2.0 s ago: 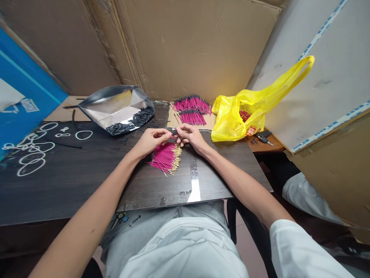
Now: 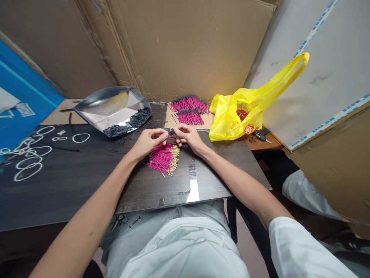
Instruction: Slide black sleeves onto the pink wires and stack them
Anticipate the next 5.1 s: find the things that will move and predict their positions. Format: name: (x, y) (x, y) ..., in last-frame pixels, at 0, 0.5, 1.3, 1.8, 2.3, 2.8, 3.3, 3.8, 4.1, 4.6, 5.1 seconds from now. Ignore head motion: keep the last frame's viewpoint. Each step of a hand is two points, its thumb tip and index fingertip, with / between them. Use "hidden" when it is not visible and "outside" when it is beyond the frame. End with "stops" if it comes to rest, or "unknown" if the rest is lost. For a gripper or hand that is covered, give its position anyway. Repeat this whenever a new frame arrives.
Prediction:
bunch of pink wires with black sleeves: (171, 134) (171, 135) (171, 135) (170, 134) (169, 132) (176, 126) (173, 131) stops
left hand: (173, 135)/(169, 141) (172, 137)/(170, 143) (171, 137)/(168, 144) (171, 137)/(168, 145) (167, 130)/(168, 142) (161, 142)/(166, 141) (161, 137)/(162, 139) (167, 135)/(169, 136) stops
right hand: (172, 129)/(175, 132) (173, 129)/(176, 134) (172, 132)/(174, 136) (172, 133)/(173, 136) (174, 130)/(175, 135) (184, 122)/(185, 126) (180, 126)/(182, 130) (176, 131)/(177, 136) stops

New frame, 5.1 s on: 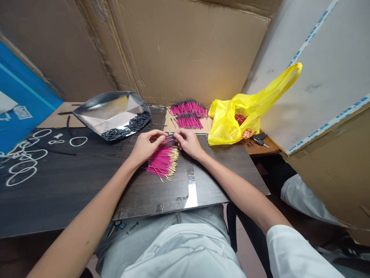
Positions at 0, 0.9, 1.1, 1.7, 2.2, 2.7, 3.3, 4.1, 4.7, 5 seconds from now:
left hand: (167, 138)/(168, 138) (170, 138)/(169, 138) (170, 138)/(171, 139) (169, 140)/(169, 143) (169, 142)/(169, 145) (168, 142)/(169, 144) (167, 144)/(171, 146) (166, 144)/(171, 143) (168, 140)/(167, 143) (166, 138)/(164, 142)
right hand: (174, 134)/(176, 140) (172, 136)/(173, 140) (173, 135)/(174, 139) (172, 135)/(171, 137) (169, 137)/(171, 140) (166, 142)/(169, 140) (167, 142)/(170, 141) (166, 144)/(167, 143) (170, 136)/(173, 139) (172, 132)/(172, 136)

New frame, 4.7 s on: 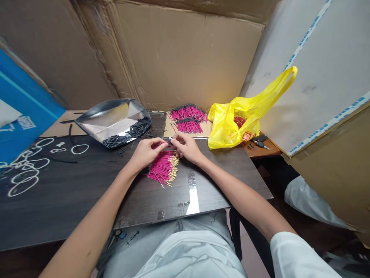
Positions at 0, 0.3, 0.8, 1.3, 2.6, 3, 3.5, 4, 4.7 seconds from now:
bunch of pink wires with black sleeves: (168, 143) (167, 140) (169, 142) (169, 142) (170, 141) (172, 136) (172, 133) (187, 120) (197, 124)
left hand: (168, 145)/(168, 148) (166, 143)/(165, 147) (171, 146)/(170, 147) (171, 146)/(167, 152) (171, 145)/(167, 152) (170, 143)/(168, 150) (171, 142)/(170, 152) (163, 140)/(168, 141) (161, 147)/(165, 147)
right hand: (171, 141)/(173, 144) (172, 137)/(172, 141) (171, 136)/(170, 139) (170, 142)/(171, 144) (172, 138)/(174, 141) (166, 140)/(170, 142) (168, 138)/(170, 142) (185, 125)/(187, 131) (197, 125)/(198, 123)

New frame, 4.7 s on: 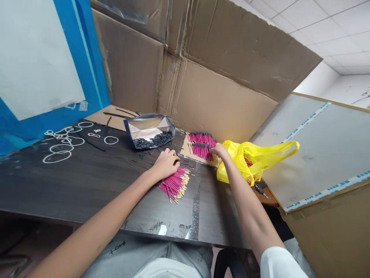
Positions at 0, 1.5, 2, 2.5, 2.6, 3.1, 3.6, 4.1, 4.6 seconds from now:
left hand: (179, 162)/(180, 162) (184, 168)/(181, 170) (186, 169)/(182, 172) (186, 165)/(184, 167) (187, 166)/(184, 168) (189, 165)/(185, 167) (190, 166)/(186, 169) (191, 167)/(187, 169) (191, 168)/(187, 172)
right hand: (212, 153)/(212, 152) (188, 171)/(187, 171) (189, 169)/(187, 169) (190, 166)/(188, 165) (189, 167)/(187, 165) (191, 165)/(188, 165) stops

